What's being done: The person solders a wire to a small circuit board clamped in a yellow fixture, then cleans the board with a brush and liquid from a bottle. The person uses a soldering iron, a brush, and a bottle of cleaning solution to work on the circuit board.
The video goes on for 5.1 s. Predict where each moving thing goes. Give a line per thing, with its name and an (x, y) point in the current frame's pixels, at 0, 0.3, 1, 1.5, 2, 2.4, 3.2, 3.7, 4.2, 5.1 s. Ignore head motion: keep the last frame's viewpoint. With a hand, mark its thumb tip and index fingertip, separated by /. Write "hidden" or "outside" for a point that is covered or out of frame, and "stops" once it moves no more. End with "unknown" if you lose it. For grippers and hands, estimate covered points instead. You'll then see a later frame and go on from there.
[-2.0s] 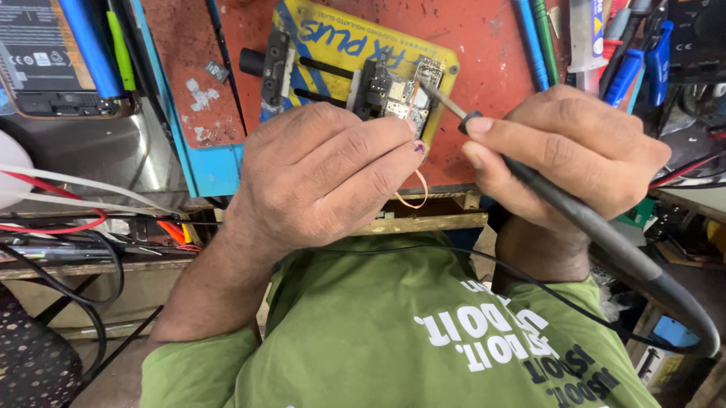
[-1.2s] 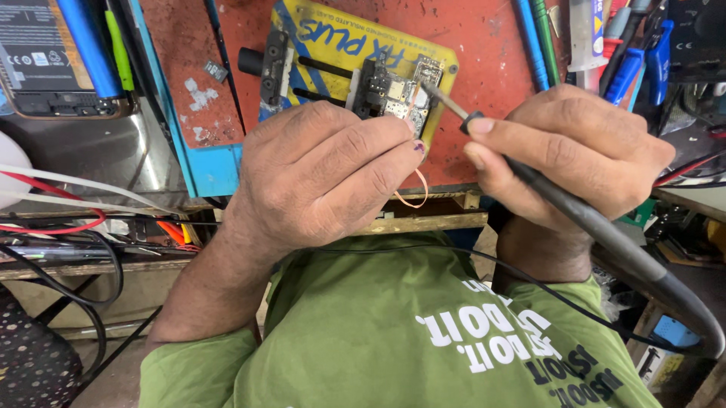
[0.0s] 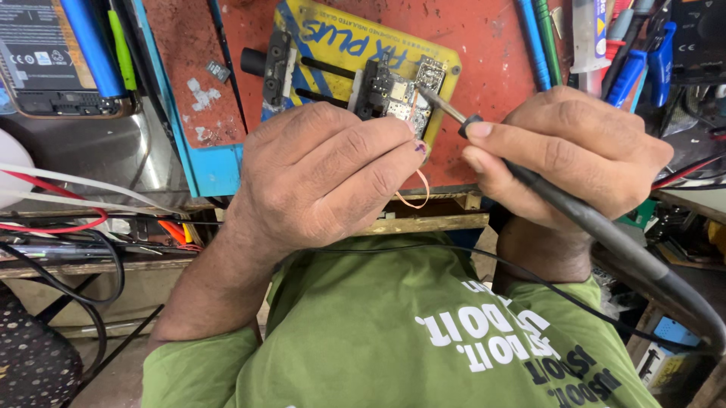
black-handled soldering iron: (559, 201) (560, 198) (561, 197) (564, 197) (575, 183) (572, 184) (570, 193) (572, 193) (574, 193) (578, 196)
copper desoldering braid wire: (412, 129) (411, 128) (411, 128) (412, 128) (413, 131) (414, 130) (418, 129) (417, 130) (422, 139) (425, 144)
left hand: (391, 159)/(417, 141) (399, 161)/(415, 141) (388, 159)/(416, 143) (391, 161)/(416, 143) (404, 161)/(417, 146) (402, 158)/(418, 145) (402, 164)/(422, 145) (401, 168)/(423, 146) (393, 177)/(426, 154) (406, 179)/(422, 163)
right hand: (463, 138)/(487, 124) (469, 140)/(488, 121) (469, 141)/(488, 122) (472, 139)/(494, 122) (493, 131)/(520, 114) (490, 132)/(510, 113) (483, 130)/(505, 119) (489, 132)/(507, 118) (488, 137)/(506, 116) (492, 142)/(511, 116)

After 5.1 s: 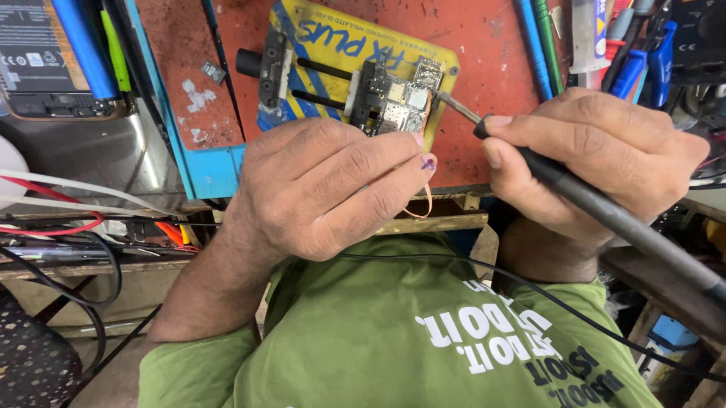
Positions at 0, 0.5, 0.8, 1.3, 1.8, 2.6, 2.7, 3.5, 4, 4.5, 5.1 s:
right hand: (491, 139)/(510, 113) (497, 134)/(511, 109) (496, 136)/(514, 110) (492, 137)/(510, 110) (487, 128)/(505, 104) (485, 126)/(505, 99) (489, 126)/(507, 99) (487, 127)/(502, 102) (479, 136)/(498, 109) stops

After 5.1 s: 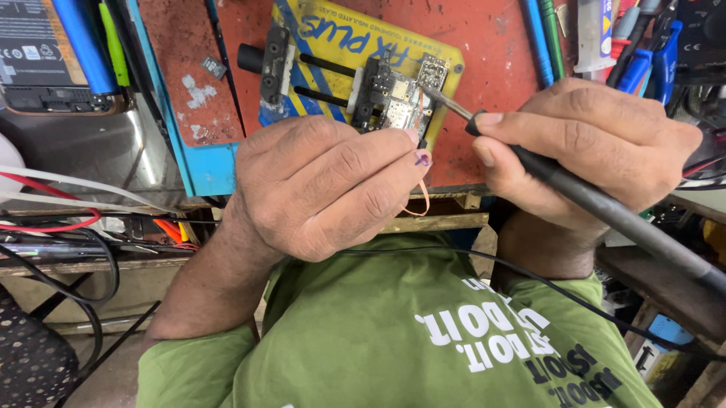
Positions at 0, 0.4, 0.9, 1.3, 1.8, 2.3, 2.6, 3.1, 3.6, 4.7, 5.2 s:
black-handled soldering iron: (574, 189) (572, 189) (575, 190) (576, 192) (581, 189) (581, 191) (624, 175) (629, 164) (594, 177) (488, 142) (528, 180)
copper desoldering braid wire: (417, 137) (416, 136) (416, 139) (418, 140) (417, 138) (419, 141) (418, 147) (410, 140) (412, 145) (310, 181) (362, 198)
yellow fixture with circuit board: (354, 71) (354, 71) (354, 71) (354, 71) (354, 71) (354, 71) (354, 71) (354, 71) (354, 71) (374, 98) (410, 138)
left hand: (397, 164)/(416, 153) (393, 163)/(414, 154) (399, 164)/(421, 155) (396, 166)/(418, 157) (398, 164)/(420, 156) (398, 166)/(420, 159) (401, 160)/(422, 159) (388, 165)/(404, 162) (385, 183)/(406, 179) (329, 195)/(286, 224) (369, 200)/(350, 224)
right hand: (479, 137)/(499, 110) (480, 138)/(498, 109) (480, 138)/(498, 109) (482, 142)/(501, 114) (487, 137)/(504, 112) (488, 141)/(506, 114) (520, 144)/(558, 104) (583, 139)/(589, 100) (506, 133)/(528, 106) (387, 187)/(476, 92) (398, 227)/(540, 121)

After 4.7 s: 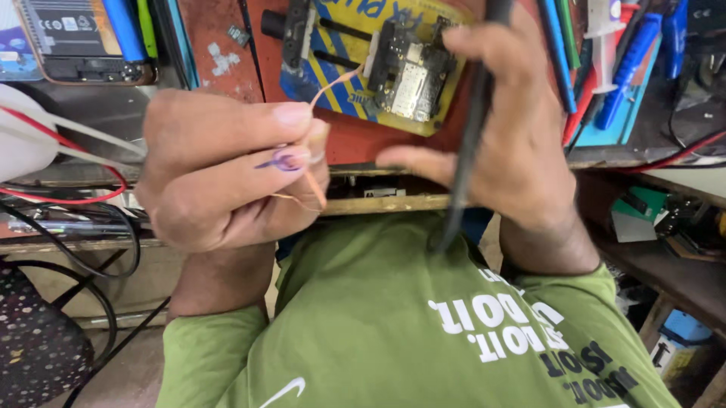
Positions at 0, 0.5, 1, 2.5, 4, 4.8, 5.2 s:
black-handled soldering iron: (480, 102) (519, 138) (512, 132) (558, 163) (561, 154) stops
copper desoldering braid wire: (311, 125) (360, 147) (404, 151) (421, 82) (429, 90) stops
yellow fixture with circuit board: (372, 59) (405, 97) (456, 102) (442, 82) stops
left hand: (329, 141)/(289, 162) (367, 153)/(348, 167) (391, 154)/(396, 146) (401, 136)/(409, 133) (411, 134)/(435, 123) (414, 138)/(429, 121) (414, 130)/(436, 121)
right hand: (387, 155)/(465, 48) (398, 195)/(525, 74) (424, 176)/(501, 74) (491, 102)/(513, 84) (482, 98)/(500, 70) (491, 105)/(513, 78) (488, 99)/(510, 77)

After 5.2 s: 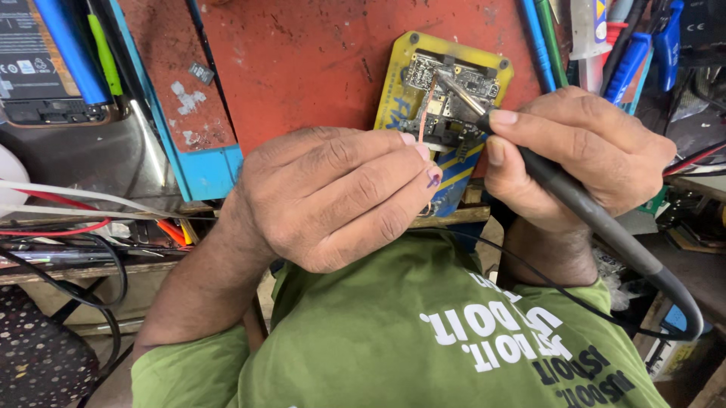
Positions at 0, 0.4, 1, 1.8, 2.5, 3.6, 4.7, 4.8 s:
left hand: (408, 178)/(431, 171) (402, 176)/(425, 170) (403, 165)/(426, 164) (399, 172)/(422, 167) (407, 179)/(420, 167) (404, 181)/(425, 174) (411, 191)/(419, 182) (407, 189)/(423, 184)
right hand: (487, 132)/(510, 109) (483, 138)/(503, 110) (486, 135)/(511, 110) (488, 142)/(507, 113) (485, 136)/(502, 106) (487, 141)/(505, 111) (484, 141)/(502, 116) (485, 148)/(501, 122)

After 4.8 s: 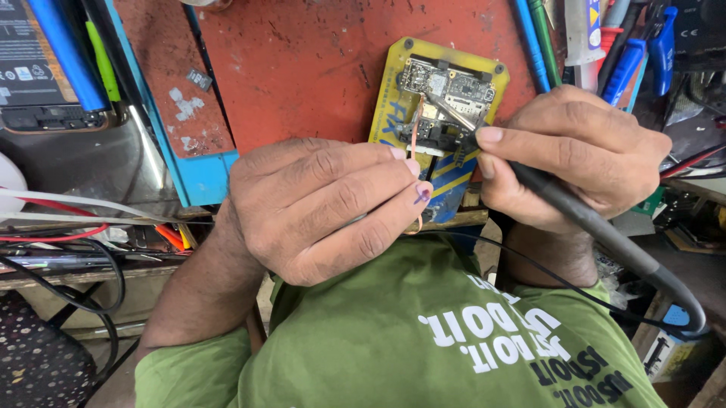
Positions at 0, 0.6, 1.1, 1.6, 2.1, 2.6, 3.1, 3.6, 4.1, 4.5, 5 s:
black-handled soldering iron: (560, 199) (560, 201) (564, 193) (557, 199) (556, 192) (555, 195) (558, 191) (551, 191) (547, 190) (547, 190) (549, 197)
left hand: (404, 194)/(419, 191) (409, 202)/(419, 191) (405, 185)/(414, 176) (408, 199)/(418, 192) (410, 184)/(413, 176) (400, 187)/(416, 182) (411, 182)/(413, 178) (407, 188)/(410, 180) (396, 186)/(418, 179) (395, 187)/(413, 179) (393, 192)/(410, 185)
right hand: (482, 152)/(498, 126) (477, 145)/(495, 124) (481, 142)/(500, 113) (477, 147)/(494, 121) (479, 145)/(495, 118) (475, 146)/(493, 121) (479, 143)/(496, 113) (473, 140)/(492, 115) (467, 136)/(487, 114) (469, 139)/(488, 113) (470, 143)/(486, 124)

